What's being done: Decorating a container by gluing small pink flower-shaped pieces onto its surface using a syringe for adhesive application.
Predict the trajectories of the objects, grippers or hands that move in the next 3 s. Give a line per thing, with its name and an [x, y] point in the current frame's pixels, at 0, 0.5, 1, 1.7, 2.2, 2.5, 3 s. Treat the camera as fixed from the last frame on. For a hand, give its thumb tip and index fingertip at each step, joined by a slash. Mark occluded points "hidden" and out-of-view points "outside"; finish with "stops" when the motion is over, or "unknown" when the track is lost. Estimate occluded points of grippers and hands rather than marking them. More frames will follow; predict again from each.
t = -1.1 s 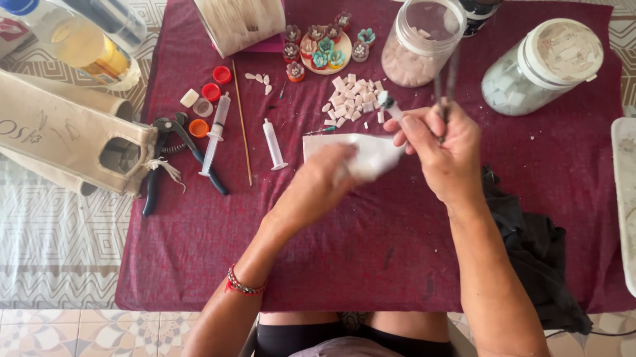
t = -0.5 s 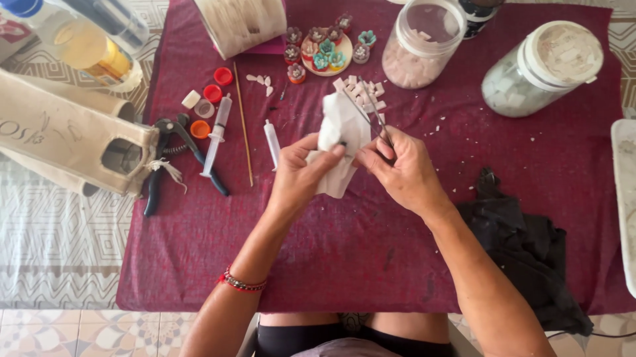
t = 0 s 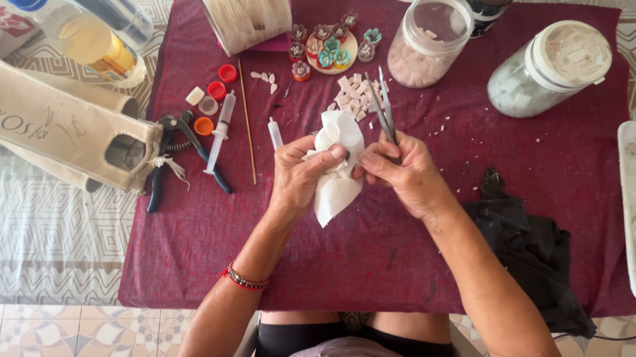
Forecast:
white paper tissue: [337, 167] [327, 157] [338, 150] [345, 167] [353, 186] [345, 170] [328, 175]
syringe plunger with black tip: [354, 157] [347, 158] [361, 149] [364, 143] [373, 143] [369, 176] [367, 187]
metal tweezers: [385, 114] [387, 121] [399, 119] [392, 146] [382, 135] [376, 130] [358, 124]
left hand: [350, 152]/[345, 148] [334, 136]/[339, 140] [328, 129]/[334, 130] [357, 150]/[351, 162] [348, 167]/[340, 140] [349, 174]/[334, 142] [286, 138]/[259, 115]
right hand: [358, 156]/[391, 158] [353, 155]/[385, 165] [357, 150]/[397, 164] [368, 146]/[382, 157] [377, 148]/[401, 162] [363, 186]/[387, 170] [369, 140]/[370, 159]

